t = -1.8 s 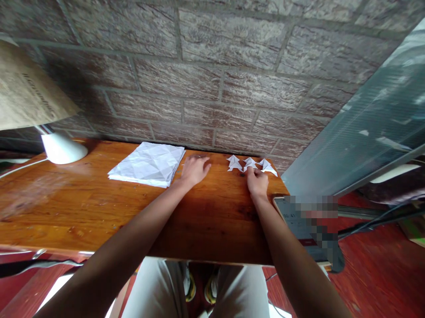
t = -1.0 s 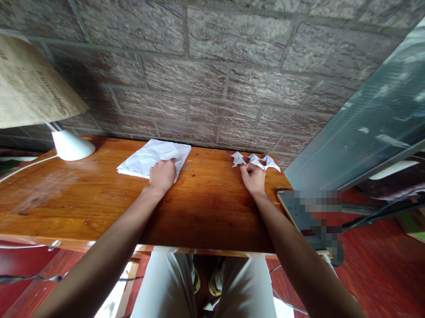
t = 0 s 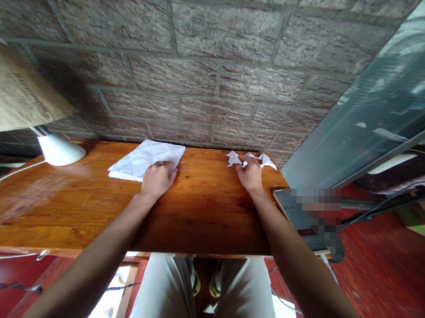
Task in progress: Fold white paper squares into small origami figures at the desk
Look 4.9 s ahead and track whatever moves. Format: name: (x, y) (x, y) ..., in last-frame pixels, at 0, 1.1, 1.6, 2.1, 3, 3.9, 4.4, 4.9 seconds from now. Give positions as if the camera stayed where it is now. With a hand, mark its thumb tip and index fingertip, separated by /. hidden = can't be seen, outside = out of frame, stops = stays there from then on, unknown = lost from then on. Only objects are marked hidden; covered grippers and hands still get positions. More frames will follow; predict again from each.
white origami figure with long points: (250, 158) (239, 151) (199, 173) (195, 173) (197, 174) (198, 174) (199, 178) (201, 180)
left hand: (176, 168)/(174, 166) (193, 168)/(195, 163) (203, 171)/(203, 167) (200, 170)/(200, 169) (201, 172)/(201, 169) (204, 179)/(202, 174) (204, 179)/(205, 173) (205, 184)/(207, 175)
right hand: (238, 165)/(236, 157) (244, 156)/(240, 157) (206, 175)/(202, 174) (200, 184)/(197, 180) (203, 175)/(200, 179) (204, 172)/(203, 173) (202, 181)/(201, 167) (203, 174)/(204, 173)

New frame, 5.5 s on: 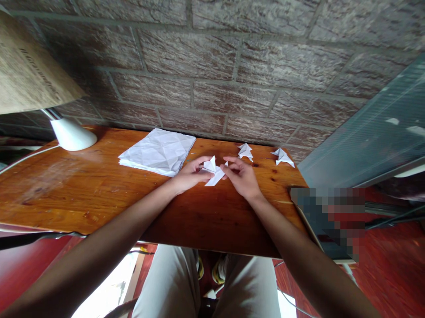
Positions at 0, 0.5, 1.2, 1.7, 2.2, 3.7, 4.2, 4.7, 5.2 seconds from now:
white origami figure with long points: (214, 171) (207, 166) (212, 168) (210, 169) (207, 167) (208, 171) (211, 173) (209, 174) (212, 168)
small white origami figure: (245, 151) (244, 151) (218, 161) (217, 161) (214, 164) (213, 165) (216, 167) (213, 170) (212, 180)
left hand: (215, 176)/(215, 159) (207, 168)/(203, 152) (216, 167)/(215, 159) (215, 164)/(216, 160) (214, 163)/(214, 165) (216, 165)/(214, 166) (218, 170)/(217, 165) (215, 173)/(215, 163) (212, 167)/(210, 159)
right hand: (219, 165)/(220, 159) (247, 158)/(257, 147) (223, 162)/(222, 166) (220, 163)/(221, 167) (216, 172)/(214, 168) (219, 166)/(219, 168) (220, 162)/(221, 167) (218, 167)/(217, 167) (219, 168)/(220, 168)

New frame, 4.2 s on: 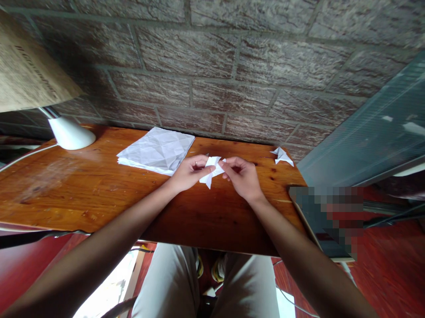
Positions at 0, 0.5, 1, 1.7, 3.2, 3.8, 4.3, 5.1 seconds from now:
small white origami figure: (214, 165) (212, 169) (211, 179) (210, 181) (209, 182) (210, 181) (210, 181) (214, 177)
left hand: (217, 169)/(216, 164) (214, 171)/(214, 161) (211, 166)/(209, 158) (214, 169)/(213, 165) (217, 171)/(210, 165) (218, 170)/(214, 164) (215, 169)/(214, 168) (214, 166)/(215, 161)
right hand: (219, 161)/(220, 165) (217, 166)/(216, 166) (218, 167)/(219, 167) (217, 169)/(215, 164) (216, 164)/(217, 165) (217, 163)/(219, 161) (216, 170)/(215, 165) (221, 161)/(221, 165)

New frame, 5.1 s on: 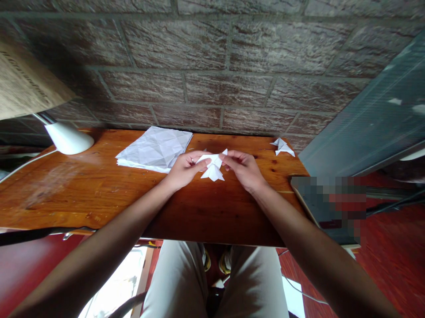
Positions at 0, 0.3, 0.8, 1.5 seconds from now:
left hand: (212, 161)/(214, 156) (212, 165)/(213, 156) (211, 170)/(209, 164) (209, 165)/(209, 166)

